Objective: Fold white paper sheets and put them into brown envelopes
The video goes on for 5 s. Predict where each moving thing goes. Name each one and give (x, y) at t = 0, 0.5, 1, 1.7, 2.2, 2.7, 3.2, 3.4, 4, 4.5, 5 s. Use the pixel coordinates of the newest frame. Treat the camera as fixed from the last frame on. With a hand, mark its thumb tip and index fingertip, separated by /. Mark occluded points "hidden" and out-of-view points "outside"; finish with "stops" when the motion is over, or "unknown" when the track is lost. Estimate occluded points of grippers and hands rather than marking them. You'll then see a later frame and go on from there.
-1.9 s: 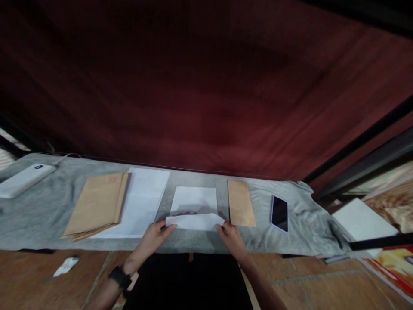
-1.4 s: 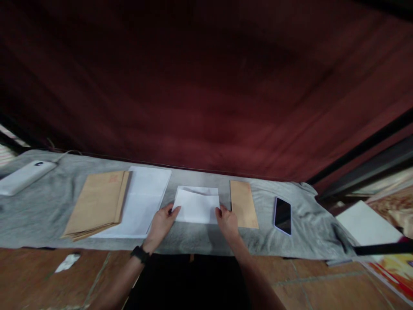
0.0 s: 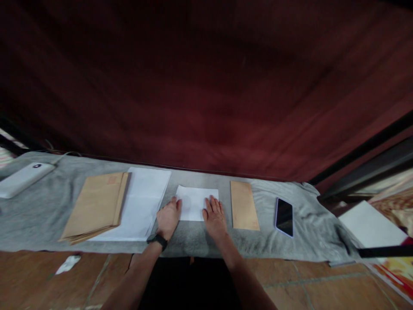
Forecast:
left hand: (179, 202)/(175, 203) (180, 201)/(175, 196) (198, 208)/(197, 197) (194, 209)/(197, 198) (194, 206)/(190, 194) (195, 206)/(190, 194) (195, 206)/(191, 195) (197, 206)/(191, 195) (197, 207)/(192, 195) (200, 202)/(199, 192) (189, 205)/(185, 193)
right hand: (205, 211)/(206, 200) (205, 211)/(206, 200) (204, 211)/(206, 200) (198, 203)/(199, 194) (208, 206)/(212, 195) stops

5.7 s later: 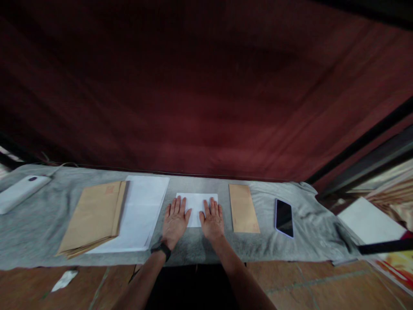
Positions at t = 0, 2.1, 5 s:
left hand: (189, 211)/(184, 199) (180, 204)/(179, 199) unknown

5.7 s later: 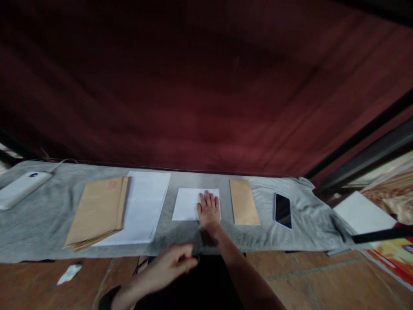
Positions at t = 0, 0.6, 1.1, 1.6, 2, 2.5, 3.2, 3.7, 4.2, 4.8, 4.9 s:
left hand: (187, 240)/(184, 242) (198, 203)/(195, 193) (191, 205)/(192, 193) (193, 205)/(192, 193) (193, 204)/(192, 194) (192, 205)/(194, 204) (193, 220)/(198, 217) (187, 221)/(185, 209) (187, 221)/(185, 209) (195, 216)/(195, 203) (200, 212)/(198, 200)
right hand: (199, 205)/(201, 195) (199, 205)/(201, 194) (195, 201)/(196, 192) (211, 204)/(215, 193) (215, 209)/(218, 199) (213, 214)/(212, 203) (213, 215)/(212, 203) (213, 213)/(212, 203) (197, 208)/(198, 198) (199, 210)/(201, 198) (200, 210)/(201, 198)

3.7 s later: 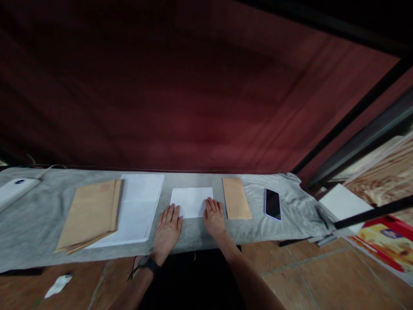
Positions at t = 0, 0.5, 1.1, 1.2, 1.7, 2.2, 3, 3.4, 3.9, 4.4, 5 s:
left hand: (181, 219)/(179, 208) (181, 219)/(179, 208) (189, 214)/(189, 201) (194, 209)/(192, 198) (187, 203)/(184, 193) (175, 204)/(174, 196) (170, 209)/(168, 207) (168, 209)/(170, 216) (166, 212)/(169, 216) (168, 212)/(167, 207) (170, 213)/(170, 208)
right hand: (207, 210)/(206, 201) (191, 206)/(192, 197) stops

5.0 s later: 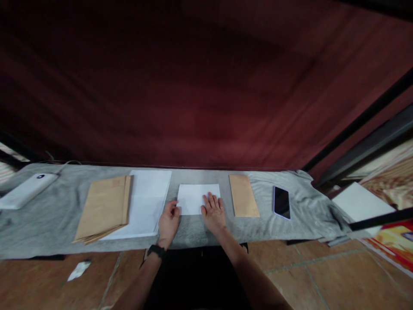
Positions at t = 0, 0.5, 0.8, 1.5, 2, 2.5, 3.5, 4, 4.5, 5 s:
right hand: (203, 207)/(204, 197) (208, 212)/(209, 201) (195, 217)/(197, 205) (206, 216)/(207, 205) (202, 209)/(203, 202) (201, 203)/(202, 194) (208, 203)/(211, 192) (214, 208)/(217, 196) (214, 209)/(218, 197) (205, 209)/(207, 198)

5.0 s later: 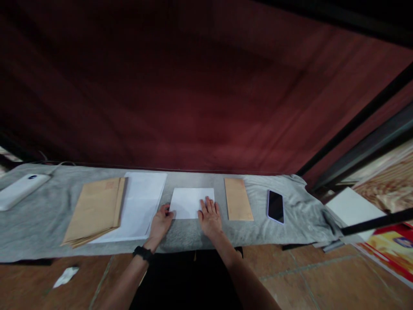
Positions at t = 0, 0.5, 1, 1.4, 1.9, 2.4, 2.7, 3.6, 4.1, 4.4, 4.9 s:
left hand: (172, 211)/(171, 208) (176, 214)/(174, 215) (176, 216)/(173, 217) (176, 211)/(173, 213) (197, 220)/(199, 208) (192, 224)/(193, 211) (192, 222)/(193, 212) (190, 224)/(194, 210) stops
right hand: (199, 212)/(201, 201) (194, 220)/(196, 207) (193, 224)/(194, 211) (200, 218)/(198, 207) (198, 219)/(196, 208) (197, 220)/(197, 208) (197, 220)/(197, 207) (198, 222)/(196, 208) (207, 205)/(203, 199) (207, 207)/(203, 202) (210, 208)/(207, 202)

